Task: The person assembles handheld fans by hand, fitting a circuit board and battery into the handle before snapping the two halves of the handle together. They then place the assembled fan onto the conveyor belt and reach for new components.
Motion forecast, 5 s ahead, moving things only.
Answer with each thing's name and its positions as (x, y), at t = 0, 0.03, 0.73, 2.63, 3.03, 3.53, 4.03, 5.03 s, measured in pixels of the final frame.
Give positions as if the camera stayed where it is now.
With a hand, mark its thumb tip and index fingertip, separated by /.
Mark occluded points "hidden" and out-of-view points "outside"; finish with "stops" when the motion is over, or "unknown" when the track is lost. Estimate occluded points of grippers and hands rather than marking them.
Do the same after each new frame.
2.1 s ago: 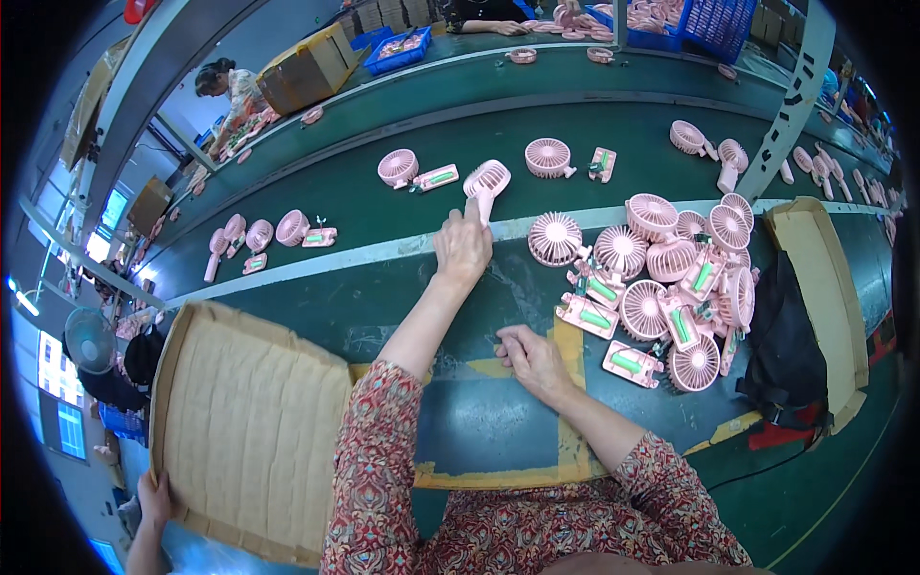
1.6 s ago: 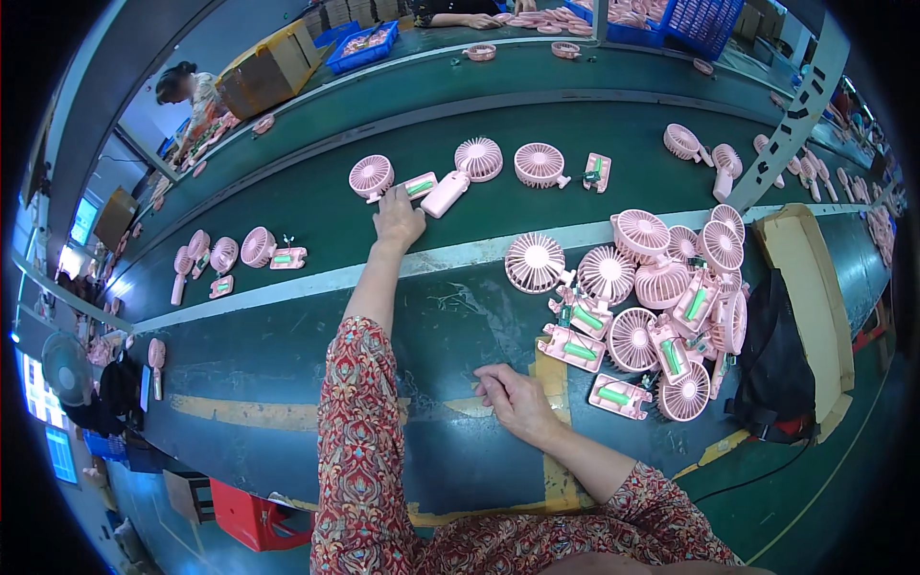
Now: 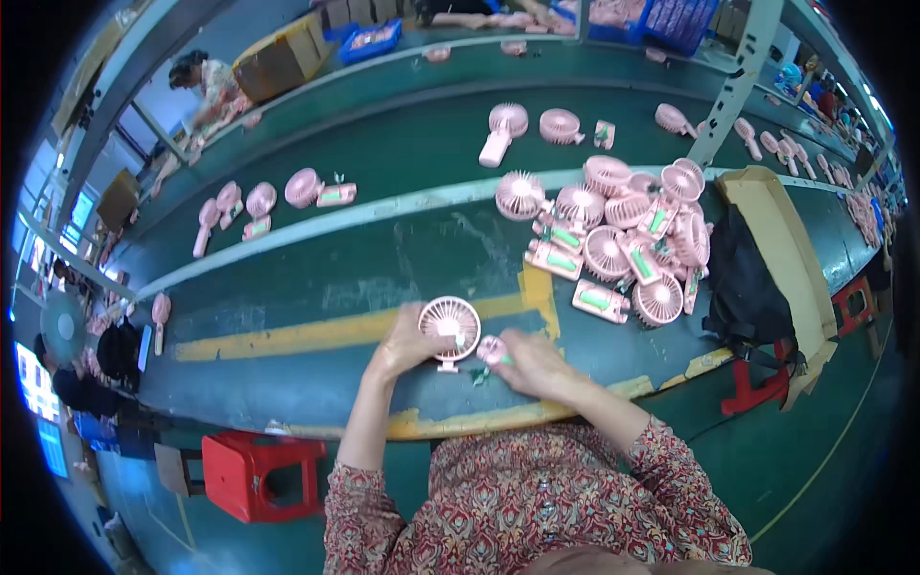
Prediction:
pink fan with open handle and green battery: (454, 332) (451, 335) (481, 344) (503, 330) stops
left hand: (455, 345)/(446, 322) (453, 346)/(443, 323) (473, 337)/(453, 308) (498, 369)/(499, 364) (499, 373)/(499, 368) (500, 375)/(500, 370) (499, 378)/(499, 370) (506, 382)/(515, 359)
right hand: (496, 365)/(507, 349) (499, 364)/(511, 349) (507, 381)/(500, 381) (531, 345)/(510, 359) (528, 348)/(509, 361) (528, 352)/(508, 365) (527, 353)/(507, 365) (518, 372)/(505, 366)

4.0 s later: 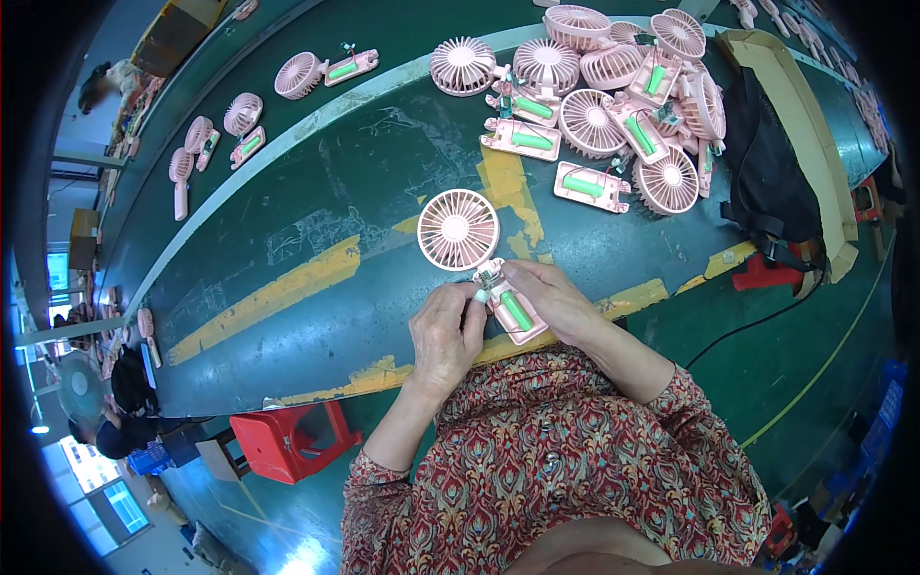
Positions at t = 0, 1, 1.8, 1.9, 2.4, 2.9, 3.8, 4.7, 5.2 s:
pink fan with open handle and green battery: (469, 247) (464, 249) (470, 245) (470, 243) (476, 237) (477, 232) (421, 158) (429, 131) (429, 131)
pink fan with open handle and green battery: (243, 118) (243, 118) (243, 118) (243, 118) (243, 118) (243, 118) (243, 118) (330, 39) (266, 102)
left hand: (477, 302)/(474, 294) (486, 306)/(490, 279) (489, 299)/(499, 265) (485, 295)/(494, 254) (471, 308)/(474, 275) (491, 302)/(492, 288) (374, 241)/(368, 232) (354, 88)/(339, 82) (322, 183)/(330, 180)
right hand: (506, 265)/(485, 281) (498, 293)/(483, 285) (511, 275)/(490, 274) (513, 277)/(491, 273) (499, 263)/(487, 272) (501, 259)/(490, 265) (443, 174)/(457, 180) (463, 149)/(463, 140) (461, 146)/(460, 139)

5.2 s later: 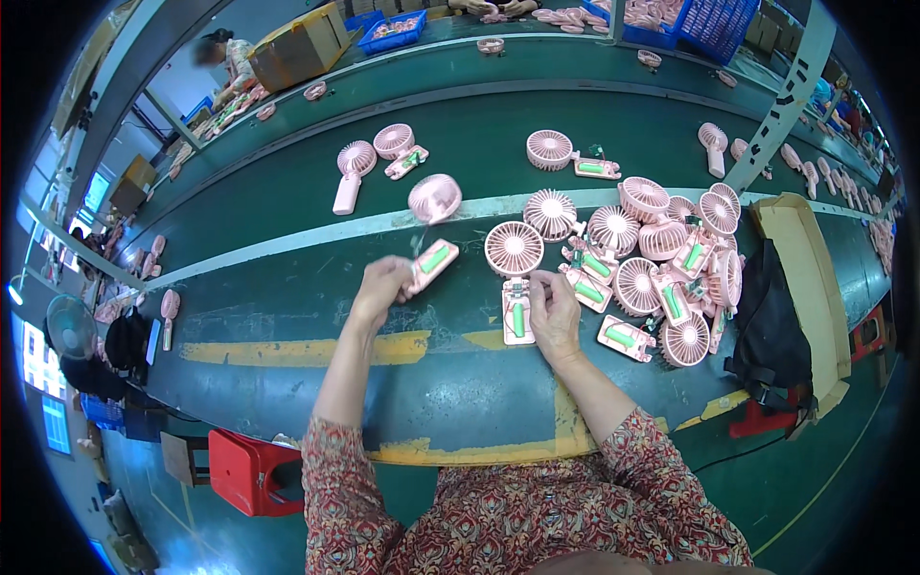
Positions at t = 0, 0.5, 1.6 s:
pink fan with open handle and green battery: (434, 207) (412, 364) (440, 420)
left hand: (409, 273)/(415, 273) (464, 417)/(465, 411) (442, 423)/(429, 381)
right hand: (536, 283)/(536, 277) (477, 397)/(473, 374) (516, 403)/(527, 382)

